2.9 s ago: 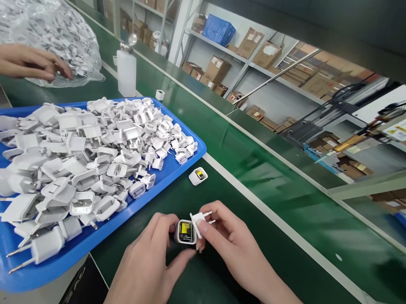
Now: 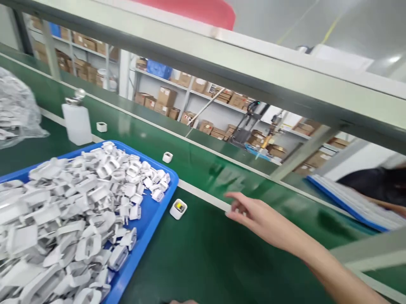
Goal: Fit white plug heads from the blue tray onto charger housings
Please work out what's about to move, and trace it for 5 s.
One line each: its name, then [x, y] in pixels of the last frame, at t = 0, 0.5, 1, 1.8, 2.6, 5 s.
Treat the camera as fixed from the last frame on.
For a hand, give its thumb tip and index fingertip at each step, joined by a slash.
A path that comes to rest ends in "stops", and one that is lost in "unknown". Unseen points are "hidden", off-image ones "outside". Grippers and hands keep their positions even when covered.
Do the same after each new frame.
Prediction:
white charger housing: [167, 157] [170, 157] [163, 268] [185, 279] [181, 297] hidden
white plug head: hidden hidden hidden [152, 203] [186, 285] hidden
white charger housing: [101, 127] [101, 127] [101, 127] [101, 127] [101, 127] [183, 163]
right hand: [228, 207]/[224, 197] [168, 154]/[171, 153] [183, 274]/[148, 281] [155, 209]/[154, 211] [191, 270]/[195, 289] [177, 166]/[181, 162]

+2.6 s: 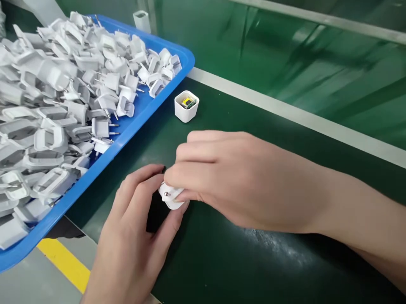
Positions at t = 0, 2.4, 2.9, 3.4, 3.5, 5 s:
white charger housing: [141, 21] [237, 62] [228, 106] [218, 158] [214, 177] [200, 175]
white plug head: hidden hidden hidden [73, 126] [79, 117] [171, 194]
right hand: [178, 177]/[187, 199] [201, 40]/[212, 32] unknown

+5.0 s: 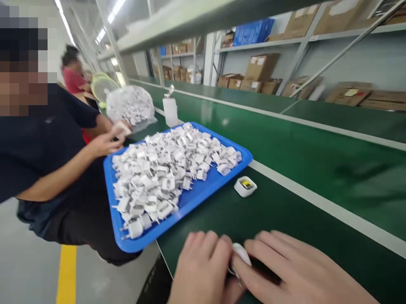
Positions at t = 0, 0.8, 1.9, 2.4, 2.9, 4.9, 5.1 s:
white charger housing: [239, 258] [231, 270] [234, 265] hidden hidden hidden hidden
white plug head: [240, 254] [238, 262] [242, 265] hidden hidden hidden hidden
white charger housing: [161, 106] [161, 106] [161, 106] [161, 106] [161, 106] hidden [247, 258]
white plug head: hidden hidden hidden hidden hidden [192, 180] [208, 194]
left hand: [232, 265]/[234, 253] [239, 273]/[232, 261] [240, 280]/[232, 252] unknown
right hand: [254, 265]/[237, 261] [242, 265]/[239, 268] [256, 265]/[251, 277] unknown

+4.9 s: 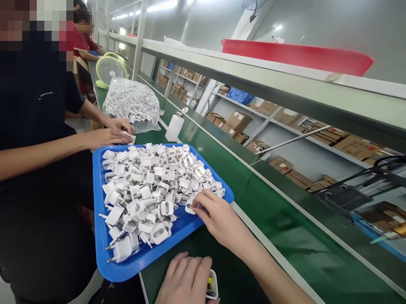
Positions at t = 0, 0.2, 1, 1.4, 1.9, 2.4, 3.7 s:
white plug head: [192, 207] [211, 227] [230, 284] [220, 287] [222, 292] [222, 283] [216, 288]
right hand: [198, 206]/[196, 212] [215, 226]/[210, 216] [227, 291]/[227, 282] [217, 302]/[218, 288] [217, 295]/[216, 289] [218, 279]/[220, 277] [222, 287]/[213, 286]

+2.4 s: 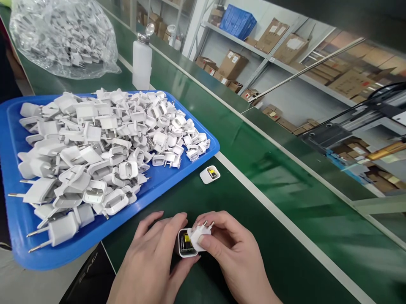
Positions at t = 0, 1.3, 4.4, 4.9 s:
white plug head: [200, 236] [192, 242] hidden hidden
white charger housing: hidden [158, 82] hidden [187, 238]
right hand: [195, 233]/[199, 228] [199, 241]/[189, 240] [199, 227]/[188, 204] [186, 157]/[189, 155]

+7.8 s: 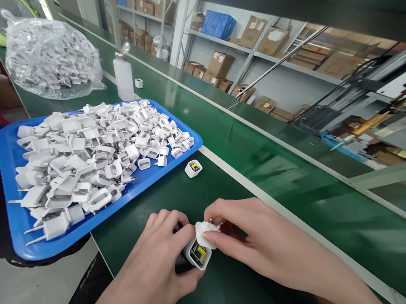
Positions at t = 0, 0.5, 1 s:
white charger housing: [199, 253] [185, 240] [184, 241]
white plug head: [206, 234] [189, 235] [187, 234]
left hand: [192, 259]/[198, 244] [185, 237]/[180, 242] [191, 240]/[180, 244]
right hand: [204, 232]/[219, 240] [193, 238]/[202, 248] [200, 237]/[208, 251]

